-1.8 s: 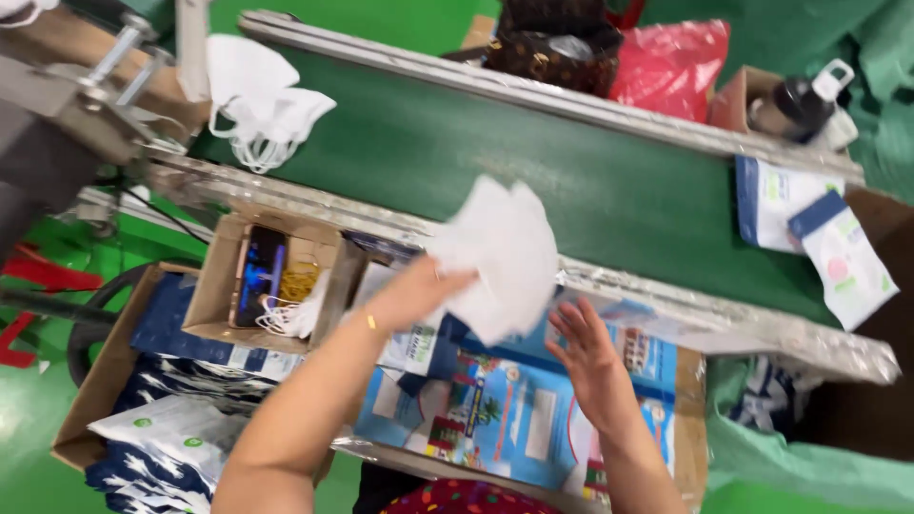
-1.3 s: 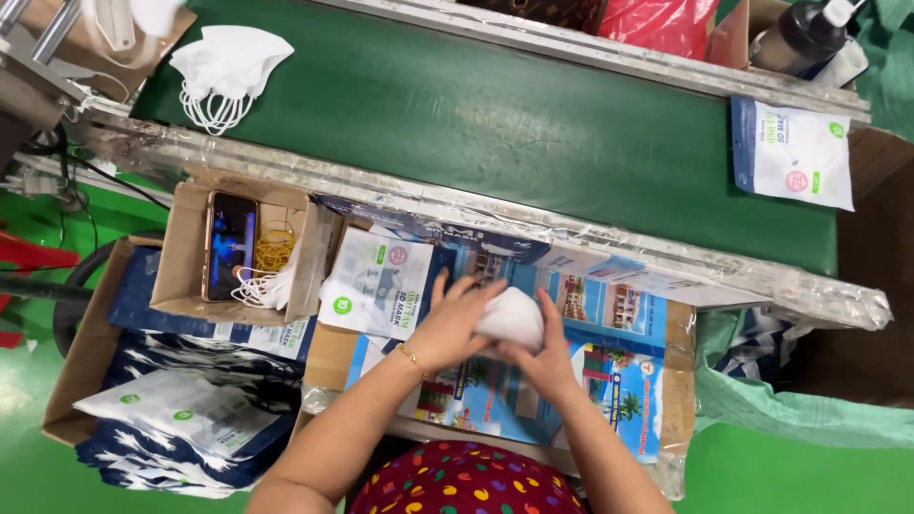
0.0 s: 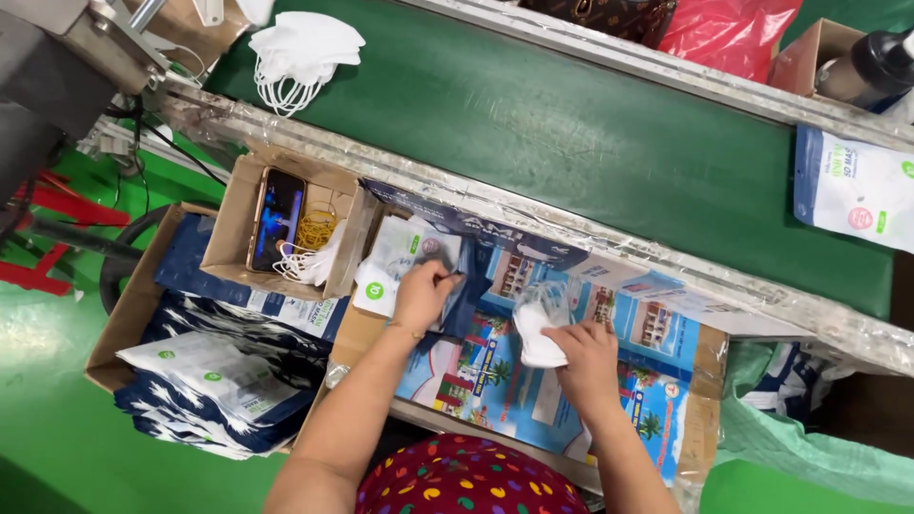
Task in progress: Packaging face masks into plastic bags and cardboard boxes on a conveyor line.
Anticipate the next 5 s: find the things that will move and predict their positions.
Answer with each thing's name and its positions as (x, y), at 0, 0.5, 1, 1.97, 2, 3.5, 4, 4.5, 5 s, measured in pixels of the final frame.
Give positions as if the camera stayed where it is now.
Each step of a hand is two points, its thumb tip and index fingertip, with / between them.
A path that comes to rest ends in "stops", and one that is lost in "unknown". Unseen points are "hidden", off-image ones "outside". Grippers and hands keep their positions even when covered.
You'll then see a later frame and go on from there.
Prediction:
white and navy mask pouch: (411, 270) (480, 293) (493, 355) (667, 235) (699, 224) (847, 198) stops
stack of white face masks: (303, 51) (303, 51) (303, 51) (303, 51) (303, 51) (558, 346) (598, 323) (508, 347) (547, 326)
white and navy mask pouch: hidden (422, 275) (422, 275) (422, 275) (422, 275) (422, 275) (418, 270) (449, 300) (465, 295)
left hand: (458, 280)/(443, 281) (506, 332)/(495, 332) (507, 333)/(501, 310) (441, 181)/(426, 142) (434, 161)/(414, 113) (516, 360)/(535, 304) (462, 298)/(457, 278) (498, 331)/(487, 319) (511, 328)/(500, 328)
right hand: (559, 351)/(550, 327) (538, 320)/(541, 312) (533, 358)/(525, 338) (635, 313)/(621, 307) (640, 311)/(626, 301) (527, 360)/(543, 317) (592, 345)/(588, 335) (512, 341)/(519, 324) (525, 337)/(527, 316)

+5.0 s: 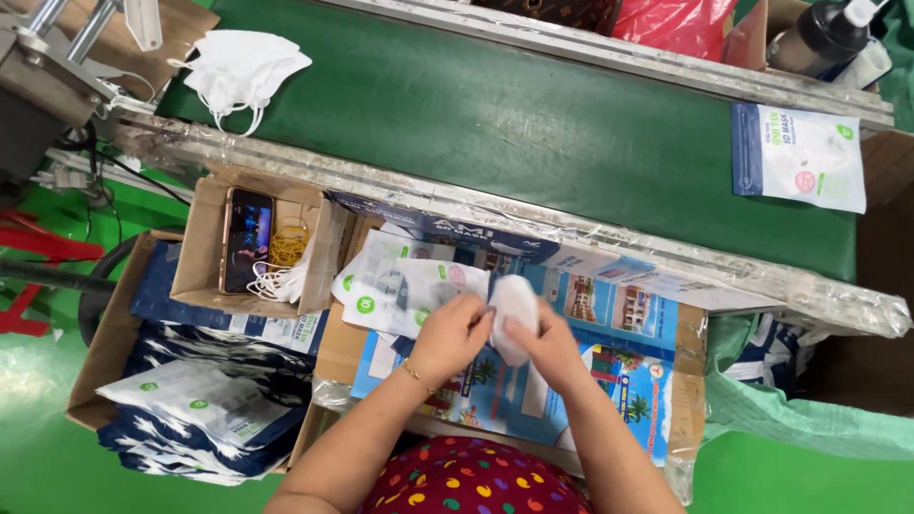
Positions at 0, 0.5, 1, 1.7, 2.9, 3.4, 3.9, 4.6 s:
stack of white face masks: (513, 317) (510, 371) hidden hidden hidden hidden hidden hidden
white and navy mask pouch: (436, 294) (465, 376) (475, 361) (486, 381) (830, 115) stops
stack of white face masks: (243, 69) (243, 69) (243, 69) (243, 69) (499, 210) (528, 322) (552, 368) (521, 333)
white and navy mask pouch: (371, 281) (371, 281) (371, 281) (371, 281) (371, 281) (371, 281) (371, 281) (396, 280)
left hand: (492, 321)/(481, 323) (501, 359)/(491, 337) (492, 338)/(491, 330) (507, 354)/(497, 345) (466, 228)/(473, 222) (508, 359)/(518, 285) (464, 313)/(465, 285) (449, 284)/(438, 283)
right hand: (507, 329)/(508, 308) (498, 386)/(494, 367) (515, 368)/(504, 345) (521, 349)/(518, 343) (575, 312)/(582, 265) (510, 357)/(542, 299) (553, 359)/(550, 341) (533, 349)/(528, 330)

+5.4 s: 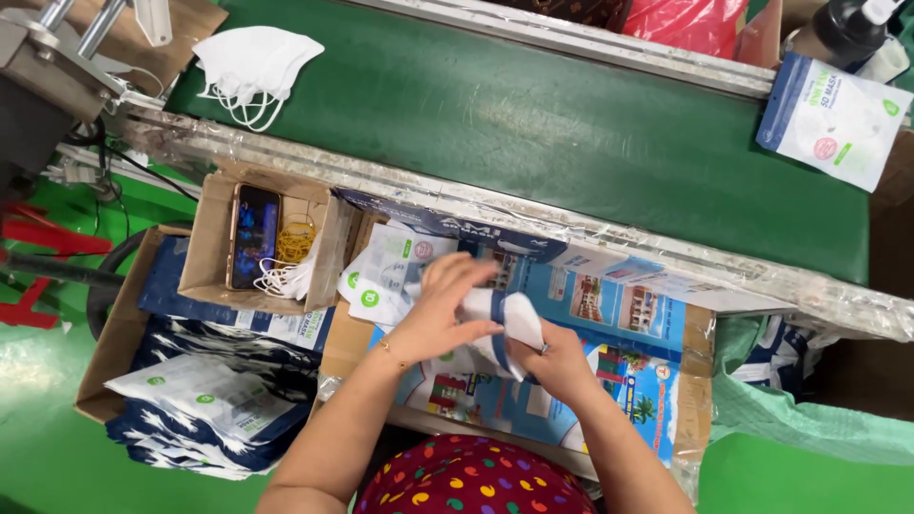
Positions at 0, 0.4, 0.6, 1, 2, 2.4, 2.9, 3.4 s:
white and navy mask pouch: (471, 326) (486, 365) (475, 364) (487, 357) (783, 158) stops
left hand: (494, 324)/(487, 275) (505, 354)/(499, 329) (493, 340)/(487, 329) (496, 337)/(487, 331) (493, 319)/(483, 282) (496, 306)/(482, 272) (470, 284)/(469, 252) (468, 277)/(467, 244)
right hand: (513, 343)/(511, 330) (501, 372)/(494, 351) (511, 364)/(519, 313) (512, 342)/(508, 333) (529, 324)/(531, 309) (533, 309)/(536, 301) (537, 312)/(538, 303) (540, 306)/(540, 298)

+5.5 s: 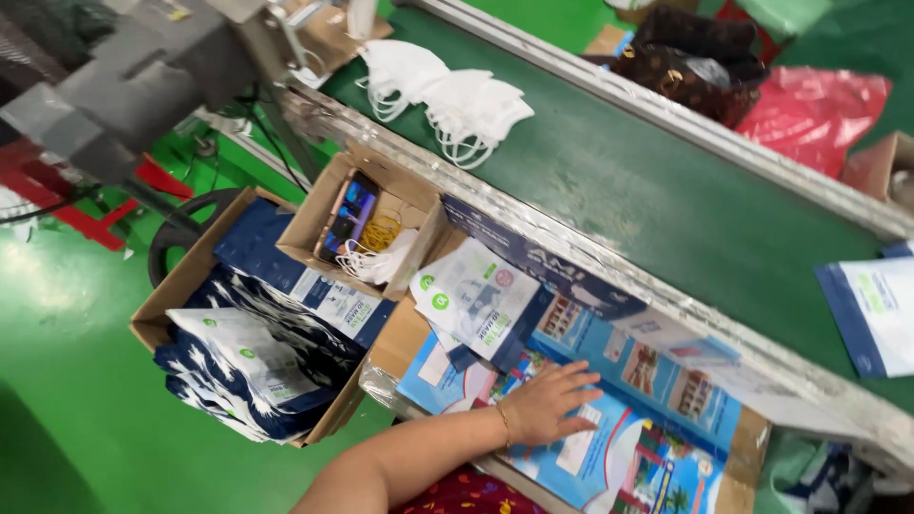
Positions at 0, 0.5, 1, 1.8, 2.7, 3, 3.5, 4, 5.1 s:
stack of white face masks: (477, 110) (477, 110) (477, 110) (477, 110) (588, 343) (563, 381) (589, 395) (581, 376) (587, 367)
white and navy mask pouch: (483, 297) (483, 297) (483, 297) (483, 297) (483, 297) (483, 297) (483, 297) (480, 296) (534, 390)
left hand: (591, 433)/(599, 395) (595, 432)/(601, 395) (597, 433)/(604, 396) (562, 334)/(570, 306) (556, 368)/(571, 351) (542, 408)/(578, 333) (527, 350)/(551, 320) (518, 318)/(517, 311) (546, 354)/(543, 338)

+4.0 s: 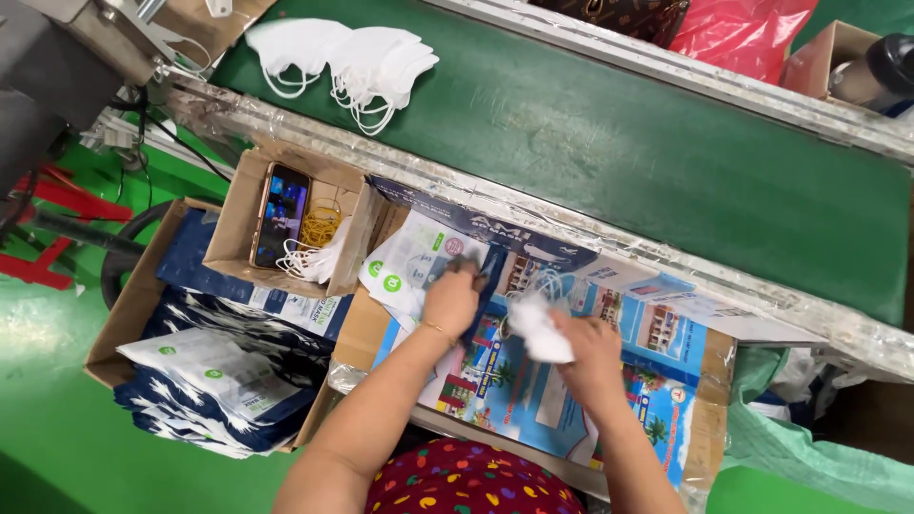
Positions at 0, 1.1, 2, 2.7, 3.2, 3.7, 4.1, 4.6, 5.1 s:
white and navy mask pouch: (428, 266) (481, 362) (472, 402) (851, 194) stops
stack of white face masks: (380, 67) (380, 67) (380, 67) (392, 40) (555, 305) (550, 333) (587, 316) (518, 340) (554, 321)
white and navy mask pouch: hidden (429, 271) (429, 271) (429, 271) (429, 271) (429, 271) (435, 268) (470, 275) (498, 274)
left hand: (475, 278)/(473, 270) (499, 314)/(494, 299) (513, 357)/(506, 352) (391, 81)/(388, 68) (520, 310)/(509, 237) (522, 359)/(550, 305) (481, 300)/(482, 293) (504, 309)/(501, 304) (512, 319)/(501, 320)
right hand: (549, 343)/(554, 313) (547, 351)/(535, 337) (538, 362)/(544, 363) (594, 327)/(579, 315) (566, 330)/(593, 295) (538, 342)/(539, 322) (595, 332)/(596, 321) (529, 352)/(536, 314) (554, 322)/(558, 309)

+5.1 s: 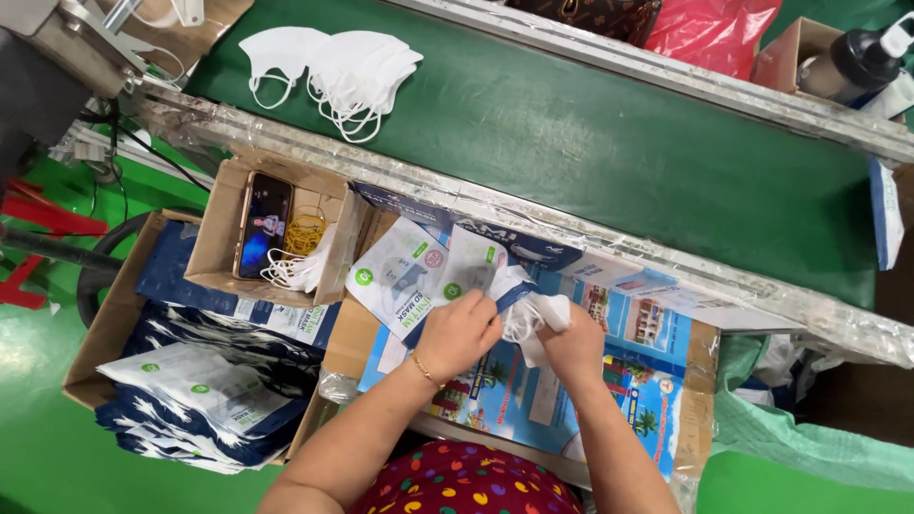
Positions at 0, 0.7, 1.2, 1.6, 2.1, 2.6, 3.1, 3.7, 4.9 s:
white and navy mask pouch: (481, 274) (480, 349) (482, 370) (477, 370) (481, 371) (486, 369) (488, 366) (515, 289) (836, 196)
stack of white face masks: (363, 73) (363, 73) (363, 73) (363, 73) (363, 73) (363, 73) (363, 73) (363, 73) (520, 333)
left hand: (498, 319)/(487, 320) (501, 320)/(499, 289) (497, 344)/(489, 326) (500, 338)/(498, 331) (500, 340)/(500, 331) (496, 339)/(497, 334) (497, 337)/(497, 331) (440, 250)/(439, 237) (500, 363)/(519, 279)
right hand: (540, 319)/(543, 306) (527, 353)/(520, 337) (532, 360)/(524, 321) (511, 354)/(508, 323) (512, 341)/(507, 333) (514, 341)/(511, 330) (509, 343)/(507, 333) (588, 319)/(585, 326) (505, 367)/(550, 296)

